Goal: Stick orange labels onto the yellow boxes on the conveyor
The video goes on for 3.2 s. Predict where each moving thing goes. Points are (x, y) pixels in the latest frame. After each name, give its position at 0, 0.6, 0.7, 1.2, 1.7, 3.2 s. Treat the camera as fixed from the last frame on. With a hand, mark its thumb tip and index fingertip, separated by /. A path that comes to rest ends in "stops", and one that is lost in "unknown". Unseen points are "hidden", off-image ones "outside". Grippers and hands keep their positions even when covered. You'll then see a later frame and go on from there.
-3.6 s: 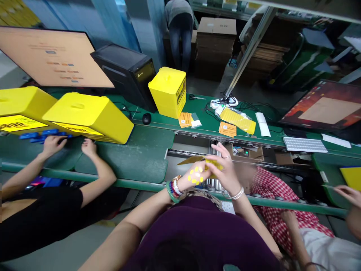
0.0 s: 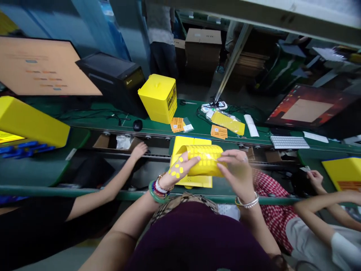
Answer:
yellow dot sticker sheet: (204, 160) (200, 169) (201, 168) (199, 167) hidden (196, 161)
right hand: (221, 163)/(219, 161) (213, 168)/(212, 165) (212, 168)/(211, 166) (210, 168)/(211, 169) (200, 178)/(203, 180) (212, 168)/(212, 166)

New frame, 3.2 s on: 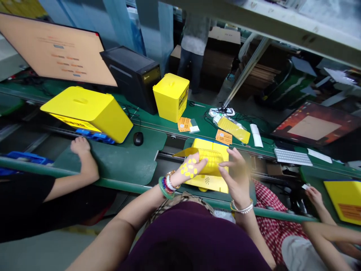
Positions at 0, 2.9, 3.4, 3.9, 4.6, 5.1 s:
yellow dot sticker sheet: (205, 160) hidden hidden (206, 164) (198, 159) (196, 157)
right hand: (221, 168)/(221, 167) (201, 171)/(196, 171) (199, 173)/(194, 169) (222, 165)/(220, 161) (208, 170)/(205, 167) (207, 169)/(205, 168)

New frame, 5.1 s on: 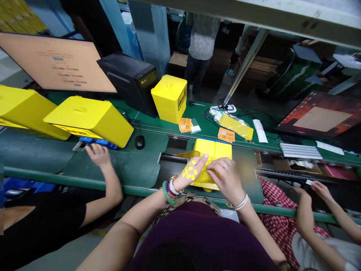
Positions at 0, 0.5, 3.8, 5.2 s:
yellow dot sticker sheet: (196, 159) hidden (232, 152) (224, 120)
right hand: (209, 171)/(207, 170) (214, 170)/(210, 167) (247, 136)/(239, 137) (225, 121)/(227, 121)

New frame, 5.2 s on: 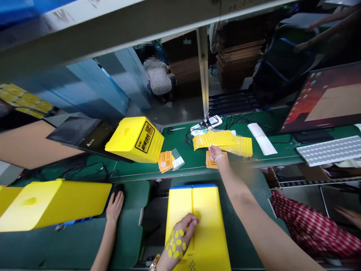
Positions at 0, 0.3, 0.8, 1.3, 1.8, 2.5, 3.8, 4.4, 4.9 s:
left hand: (193, 220)/(195, 220) (191, 220)/(193, 226) (165, 243)/(166, 233) outside/(157, 256) (144, 266)/(151, 250) outside (171, 266)/(171, 237) (171, 267)/(172, 238) (174, 256)/(176, 236)
right hand: (211, 144)/(213, 145) (209, 149)/(211, 148) (232, 206)/(233, 204) outside outside outside (185, 252)/(187, 251) (182, 256)/(185, 252) (173, 264)/(180, 246)

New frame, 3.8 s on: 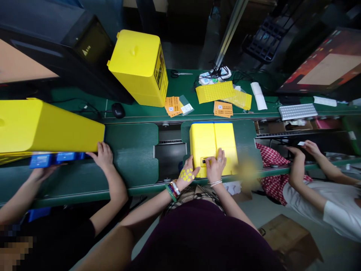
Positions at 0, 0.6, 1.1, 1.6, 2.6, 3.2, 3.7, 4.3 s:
yellow box with blue base: (213, 148) (214, 148) (212, 147) (217, 146) (228, 146) stops
orange printed label: (223, 109) (223, 109) (223, 109) (223, 109) (223, 109) (223, 109) (226, 105) (253, 127)
left hand: (200, 167)/(194, 155) (200, 167)/(195, 155) (202, 161)/(198, 153) (209, 141)/(207, 132) (220, 146)/(211, 136) (218, 145)/(208, 136) (219, 143)/(210, 134) (256, 137)/(253, 141)
right hand: (208, 160)/(208, 160) (207, 161)/(206, 161) (203, 165)/(204, 157) (227, 154)/(222, 150) (236, 153)/(231, 147) (222, 115)/(220, 112) (228, 105)/(224, 106) (255, 140)/(253, 139)

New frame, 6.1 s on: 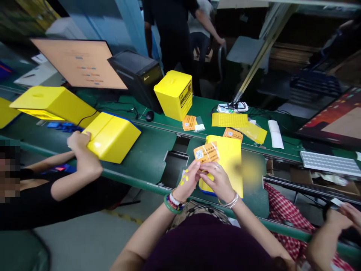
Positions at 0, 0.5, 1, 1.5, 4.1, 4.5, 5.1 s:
yellow box with blue base: (223, 167) (223, 167) (223, 167) (223, 167) (231, 170) stops
orange printed label: (206, 154) (221, 150) (224, 145) (226, 148) hidden hidden hidden
left hand: (200, 162)/(207, 158) (214, 151)/(213, 145) (216, 142)/(214, 147) (217, 144)/(214, 149) (213, 151)/(215, 151) (201, 153)/(202, 156) (220, 138)/(220, 140)
right hand: (203, 173)/(200, 168) (235, 153)/(235, 157) (237, 149)/(236, 152) (238, 151)/(237, 154) unknown

